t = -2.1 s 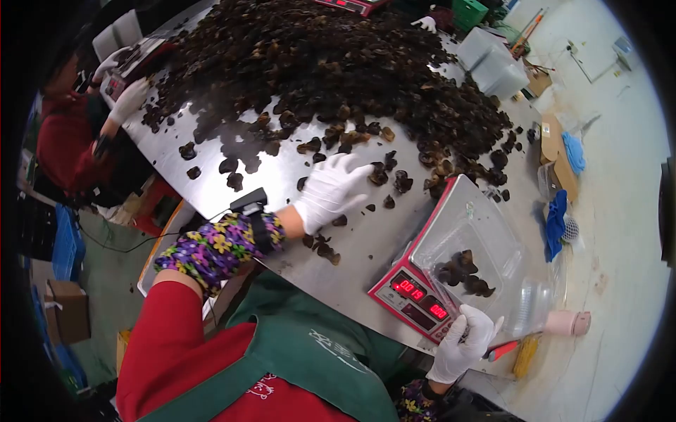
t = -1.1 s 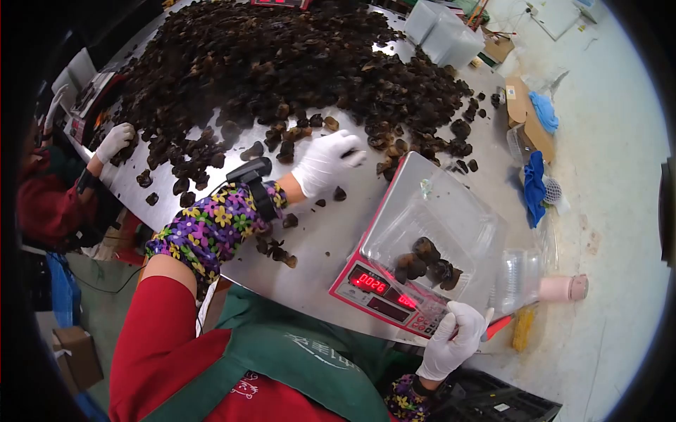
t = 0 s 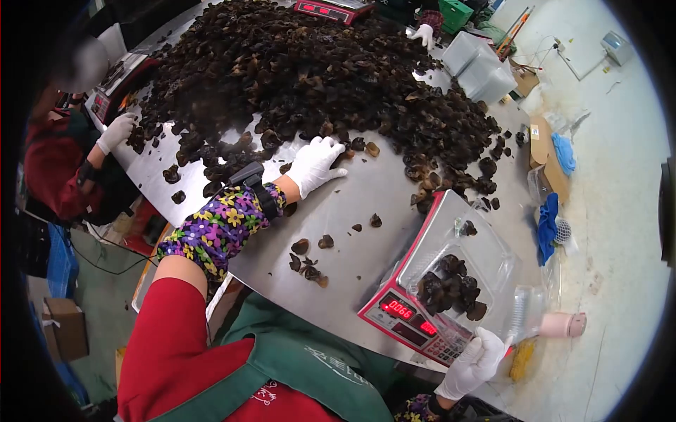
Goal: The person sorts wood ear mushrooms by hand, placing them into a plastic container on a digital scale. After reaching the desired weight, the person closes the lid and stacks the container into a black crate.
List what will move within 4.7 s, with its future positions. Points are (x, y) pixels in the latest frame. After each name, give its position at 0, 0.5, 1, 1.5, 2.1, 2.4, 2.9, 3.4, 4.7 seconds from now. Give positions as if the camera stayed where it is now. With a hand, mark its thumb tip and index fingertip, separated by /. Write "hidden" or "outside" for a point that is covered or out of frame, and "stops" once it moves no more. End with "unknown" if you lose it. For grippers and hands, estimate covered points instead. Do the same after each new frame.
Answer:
handful of wood ear mushrooms: (334, 156) (459, 282) hidden hidden hidden hidden hidden hidden hidden
handful of wood ear mushrooms: hidden hidden hidden (349, 145) (380, 176) (473, 295) hidden hidden hidden
left hand: (342, 173)/(340, 147) (466, 282)/(470, 270) (393, 160)/(390, 128) (350, 146)/(349, 139) (387, 183)/(393, 176) (467, 300)/(485, 293) (469, 258)/(481, 243) (501, 293)/(518, 287) (437, 305)/(459, 305)
right hand: (475, 338)/(478, 333) (467, 336)/(468, 330) (475, 344)/(475, 339) (484, 335)/(485, 330) (459, 338)/(484, 322) (455, 328)/(486, 312) (479, 330)/(494, 318) (495, 295)/(508, 276) (483, 304)/(485, 298)

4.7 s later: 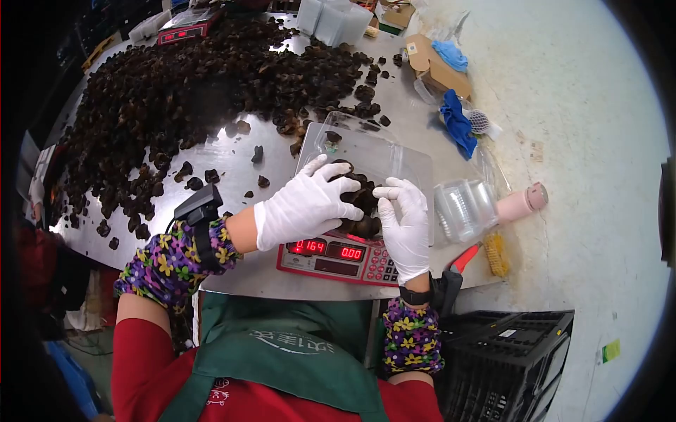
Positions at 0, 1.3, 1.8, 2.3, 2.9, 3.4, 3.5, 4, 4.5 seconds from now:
large brown wood ear mushroom: hidden hidden (340, 178) (202, 228) stops
dark wood ear mushroom pieces: hidden hidden hidden (210, 177) (210, 177) (211, 171) (216, 170) (329, 187) hidden
left hand: (334, 223)/(355, 213) (330, 134)/(331, 123) (341, 185)/(346, 173) (200, 235)/(196, 201) (187, 194)/(184, 183) (215, 175)/(213, 169) (219, 172)/(218, 165) (329, 194)/(329, 162) (191, 170)/(196, 163)
right hand: (379, 201)/(379, 195) (381, 204)/(383, 192) (385, 214)/(388, 209) (343, 278)/(339, 270) (239, 295)/(234, 288) (256, 284)/(249, 276) (258, 285)/(250, 278) (277, 282)/(272, 273) (264, 281)/(255, 271)

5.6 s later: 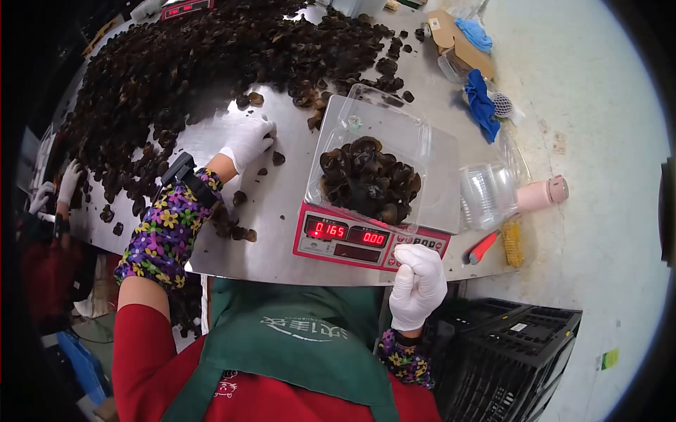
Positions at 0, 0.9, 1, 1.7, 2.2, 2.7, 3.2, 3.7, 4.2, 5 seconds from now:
clear plastic clamshell container: (373, 161) (373, 161) (373, 161) (373, 161) (373, 161) (373, 161) (373, 161) (373, 161) (373, 161) (378, 176)
large brown wood ear mushroom: (221, 218) (221, 218) (221, 218) (221, 218) (235, 228) hidden hidden hidden hidden hidden
left hand: (267, 141)/(269, 135) (196, 143)/(200, 125) (181, 162)/(180, 144) (270, 157)/(276, 128) (243, 257)/(239, 200) (279, 197)/(275, 185) (138, 263)/(130, 259) (224, 249)/(207, 217) (270, 172)/(277, 161) (324, 180)/(323, 178)
right hand: (399, 261)/(400, 252) (380, 283)/(378, 275) (359, 281)/(357, 275) (320, 270)/(315, 262) (323, 272)/(318, 264) (322, 283)/(319, 274) (352, 287)/(347, 277) (433, 272)/(431, 264) (459, 156)/(452, 143) (423, 222)/(425, 213)

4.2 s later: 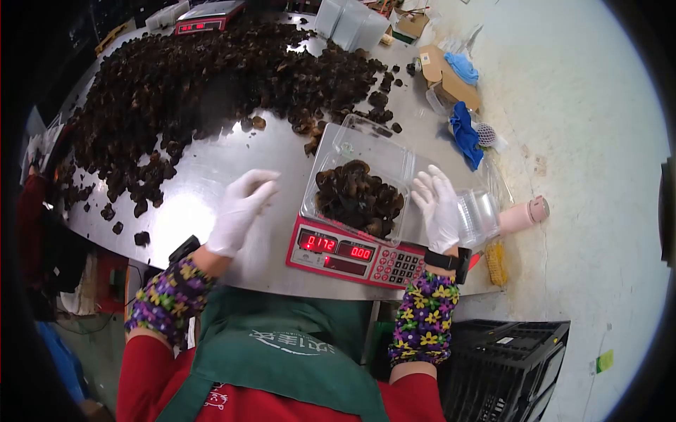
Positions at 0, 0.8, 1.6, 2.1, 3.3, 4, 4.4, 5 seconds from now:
clear plastic clamshell container: (362, 181) (365, 195) (435, 253) outside hidden hidden hidden hidden
clear plastic clamshell container: hidden hidden hidden hidden hidden (477, 214) (466, 217) (343, 198)
left hand: (271, 185)/(277, 176) (317, 195)/(317, 195) (374, 297)/(371, 285) (370, 308)/(374, 307) (243, 247)/(247, 244) (222, 256)/(220, 249) (184, 249)/(179, 239) (147, 173)/(134, 161)
right hand: (439, 178)/(434, 168) (405, 235)/(407, 228) (440, 322)/(450, 304) unknown

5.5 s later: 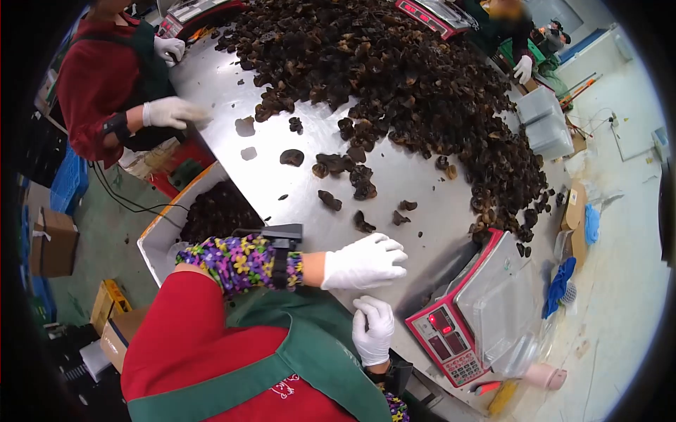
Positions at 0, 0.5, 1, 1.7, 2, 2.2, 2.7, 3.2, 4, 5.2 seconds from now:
small bunch of wood ear mushrooms: (361, 216) (368, 244) (368, 244) (368, 248) (358, 236) stops
left hand: (387, 278)/(401, 270) (334, 179)/(338, 163) (344, 239)/(347, 201) (376, 236)/(383, 228) (308, 164)/(310, 155) (319, 166)/(320, 159) (369, 142)/(371, 127) (364, 165)/(368, 152) (371, 180)/(373, 172) (358, 171)/(361, 160)

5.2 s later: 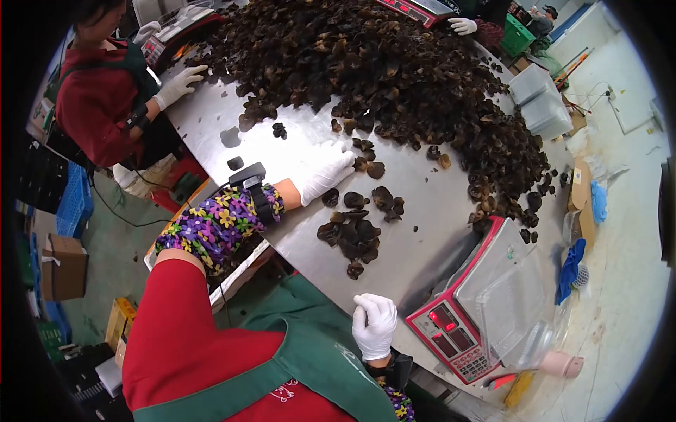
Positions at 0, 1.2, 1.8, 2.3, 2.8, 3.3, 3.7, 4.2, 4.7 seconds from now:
small bunch of wood ear mushrooms: (352, 235) (352, 235) (352, 235) (352, 235) (352, 235) (352, 235) (352, 235) (378, 258) (371, 259)
small dark wood ear mushroom: hidden (345, 152) (346, 193) (388, 287) (379, 290) (378, 291) (379, 290) hidden hidden
left hand: (346, 170)/(348, 158) (342, 153)/(341, 149) (348, 202)/(357, 200) (323, 186)/(327, 180) (370, 164)/(383, 157) (287, 206)/(284, 204) (213, 200)/(211, 193) (380, 267)/(391, 236) (401, 213)/(415, 185)
right hand: (358, 307)/(357, 298) (357, 307)/(357, 298) (371, 307)/(375, 296) (381, 291)/(388, 277) (374, 285)/(378, 272) (374, 285)/(377, 273) (375, 287)/(376, 275) (351, 286)/(402, 261) (357, 282)/(404, 260)

